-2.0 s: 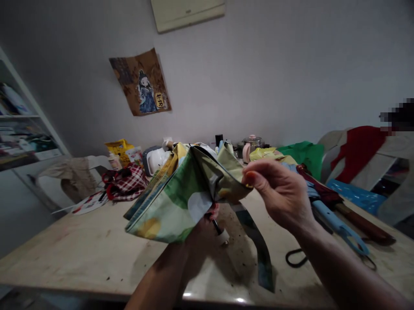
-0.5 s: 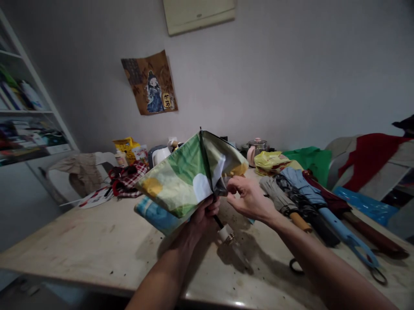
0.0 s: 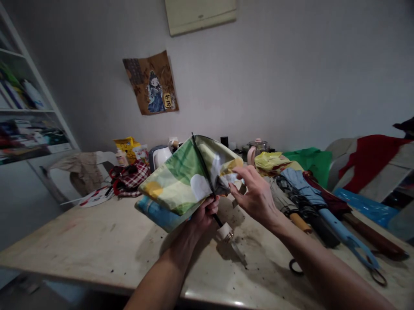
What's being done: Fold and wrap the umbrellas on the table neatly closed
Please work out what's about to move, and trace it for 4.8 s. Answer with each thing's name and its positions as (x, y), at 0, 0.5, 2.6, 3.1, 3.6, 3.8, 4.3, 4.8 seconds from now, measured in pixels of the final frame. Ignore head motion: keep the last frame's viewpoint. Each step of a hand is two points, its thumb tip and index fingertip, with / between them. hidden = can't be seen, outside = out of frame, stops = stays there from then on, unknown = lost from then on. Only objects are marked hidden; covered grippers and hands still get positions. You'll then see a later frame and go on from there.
right hand: (233, 182)/(231, 176) (227, 194)/(227, 193) (223, 200)/(222, 206) (221, 208)/(219, 212) (232, 190)/(227, 188) (236, 188)/(231, 190) (235, 180)/(239, 178) (231, 184)/(232, 184)

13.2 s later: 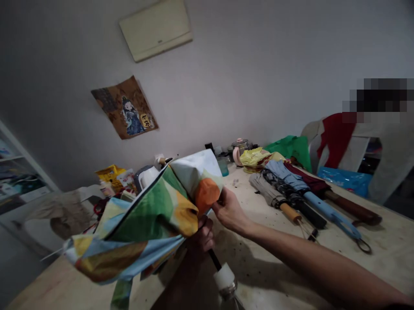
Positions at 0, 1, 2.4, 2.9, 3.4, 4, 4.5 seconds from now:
green, yellow and blue patterned folding umbrella: (165, 215) (169, 201) hidden (208, 187) (195, 193) (189, 196) (186, 197)
left hand: (198, 217)/(196, 229) (193, 214)/(189, 213) unknown
right hand: (209, 200)/(208, 194) (224, 183)/(222, 193) unknown

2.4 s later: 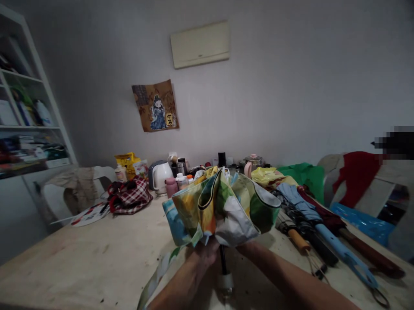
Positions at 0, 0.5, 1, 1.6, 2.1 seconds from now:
green, yellow and blue patterned folding umbrella: hidden (222, 194) (208, 196) (202, 197) (199, 198)

